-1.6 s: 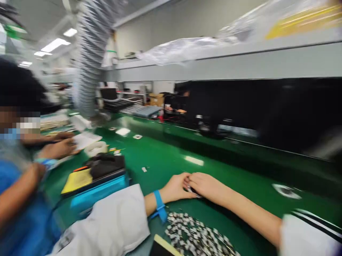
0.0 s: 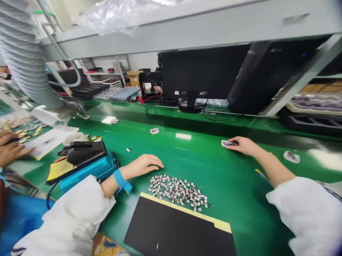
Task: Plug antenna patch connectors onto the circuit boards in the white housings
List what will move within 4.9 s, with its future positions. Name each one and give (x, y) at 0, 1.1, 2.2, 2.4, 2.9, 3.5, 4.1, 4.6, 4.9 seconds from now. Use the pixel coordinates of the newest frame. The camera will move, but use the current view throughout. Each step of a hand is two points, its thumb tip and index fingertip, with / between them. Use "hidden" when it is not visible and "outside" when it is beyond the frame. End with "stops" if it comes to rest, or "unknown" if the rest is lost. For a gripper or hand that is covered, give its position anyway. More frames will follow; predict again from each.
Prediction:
white housing with circuit board: (227, 144) (184, 161) (183, 159) (184, 160) stops
left hand: (161, 165)/(166, 165) (159, 158)/(164, 160) (182, 164)/(183, 164) stops
right hand: (225, 145)/(228, 144) (188, 162)/(183, 159) (184, 167)/(181, 159) (184, 167)/(182, 160) (184, 167)/(184, 163) (185, 166)/(182, 160) stops

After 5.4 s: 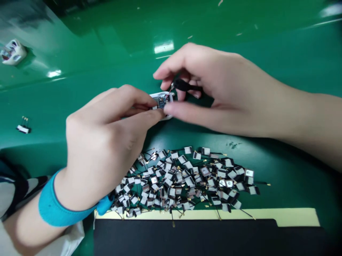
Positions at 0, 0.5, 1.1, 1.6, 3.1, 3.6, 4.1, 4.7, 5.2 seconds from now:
white housing with circuit board: (162, 105) (166, 106) (167, 105) (165, 105) (156, 103) (160, 104) (156, 100) (156, 98) (157, 105)
small black pressing tool: (185, 86) hidden (173, 98) (172, 85) hidden hidden hidden (165, 74) hidden
left hand: (163, 114)/(162, 115) (162, 113)/(161, 118) (160, 112)/(156, 118) (156, 116)/(162, 116) (140, 124)/(119, 39) (143, 124)/(124, 46) (138, 119)/(123, 52) (138, 120)/(128, 60) (145, 127)/(138, 73)

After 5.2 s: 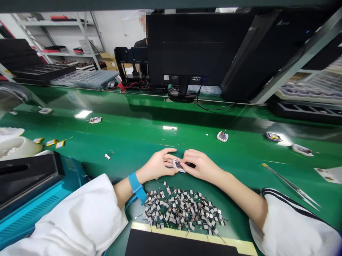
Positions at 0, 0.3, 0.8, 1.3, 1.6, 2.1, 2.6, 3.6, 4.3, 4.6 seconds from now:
white housing with circuit board: (179, 165) (180, 165) (179, 165) (164, 137) (152, 129) (147, 130) stops
white housing with circuit board: (222, 137) (222, 137) (222, 137) (217, 137) (215, 137) (181, 170) (170, 175) (183, 167) (184, 170) (185, 171)
left hand: (178, 173)/(177, 152) (177, 174)/(178, 152) (177, 173)/(178, 152) (166, 143)/(163, 132) (155, 144)/(161, 135) (152, 182)/(157, 184) (163, 169)/(166, 168) (172, 175)/(174, 173) stops
right hand: (181, 164)/(183, 166) (178, 161)/(180, 163) (177, 162)/(179, 162) (208, 141)/(193, 137) (217, 138)/(206, 134) (181, 171)/(175, 160) (172, 181)/(169, 165) (173, 179)/(173, 167) stops

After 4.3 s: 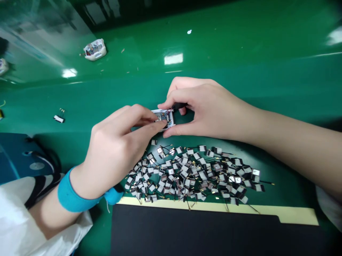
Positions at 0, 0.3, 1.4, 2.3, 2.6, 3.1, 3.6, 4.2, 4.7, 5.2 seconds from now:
white housing with circuit board: (164, 119) (164, 120) (166, 123) (143, 128) (139, 130) (140, 131) (138, 130) (121, 154) (117, 148) hidden
small black pressing tool: (180, 106) (179, 105) (180, 104) (180, 107) (174, 111) (174, 115) (171, 114) hidden hidden hidden
left hand: (159, 130)/(165, 126) (161, 128)/(164, 127) (160, 129)/(163, 126) (159, 128)/(164, 129) (158, 128)/(162, 128) (158, 127)/(163, 128) (158, 129)/(160, 128) (147, 134)/(154, 103) (158, 140)/(149, 99) (153, 137)/(133, 88)
right hand: (164, 135)/(165, 116) (164, 136)/(164, 114) (163, 134)/(165, 114) (170, 114)/(167, 115) (164, 121)/(174, 123) (162, 119)/(176, 126) (159, 120)/(175, 128) (152, 123)/(158, 118) (154, 126)/(158, 123) (147, 117)/(150, 115)

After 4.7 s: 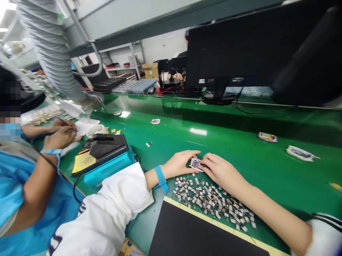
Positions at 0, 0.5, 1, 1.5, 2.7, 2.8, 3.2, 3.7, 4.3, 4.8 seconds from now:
white housing with circuit board: (196, 164) (197, 162) (199, 165) (200, 164) (197, 163) (197, 163) (196, 163) (188, 140) (179, 128) (179, 128)
white housing with circuit board: (300, 154) (300, 154) (300, 154) (300, 154) (300, 154) (300, 154) (300, 154) (300, 154) (238, 147) (209, 159)
small black pressing tool: hidden hidden hidden hidden hidden hidden hidden hidden (248, 150) (220, 160)
left hand: (200, 173)/(202, 153) (200, 169)/(200, 149) (202, 173)/(201, 151) (203, 172)/(200, 151) (200, 171)/(197, 153) (201, 172)/(197, 153) (200, 172)/(197, 153) (190, 144)/(186, 134) (192, 165)/(201, 173) (192, 170)/(194, 169)
right hand: (201, 165)/(201, 165) (201, 160)/(201, 160) (201, 161)/(196, 160) (201, 159)/(199, 161) (198, 160)/(196, 159) (197, 160)/(197, 159) (194, 162)/(194, 161) (233, 146)/(228, 140) (232, 152)/(235, 144) (210, 161)/(208, 155)

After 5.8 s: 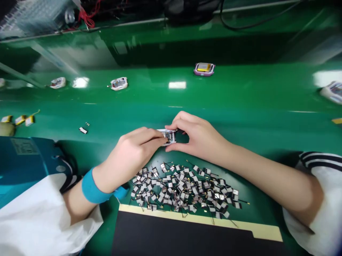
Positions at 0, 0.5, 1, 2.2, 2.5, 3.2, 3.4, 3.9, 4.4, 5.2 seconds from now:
white housing with circuit board: (167, 137) (170, 138) (171, 140) (173, 140) (173, 140) (174, 142) (174, 142) (174, 142) (174, 142) (166, 144)
left hand: (163, 146)/(168, 143) (166, 145)/(170, 142) (166, 146)/(170, 144) (169, 144)/(171, 143) stops
right hand: (166, 151)/(167, 131) (167, 150)/(169, 132) (167, 150)/(169, 132) (168, 149)/(171, 132) (167, 149)/(171, 132) (168, 150)/(172, 132) (168, 150)/(172, 132) (168, 149)/(172, 132) (168, 151)/(172, 131) (173, 138)/(175, 138)

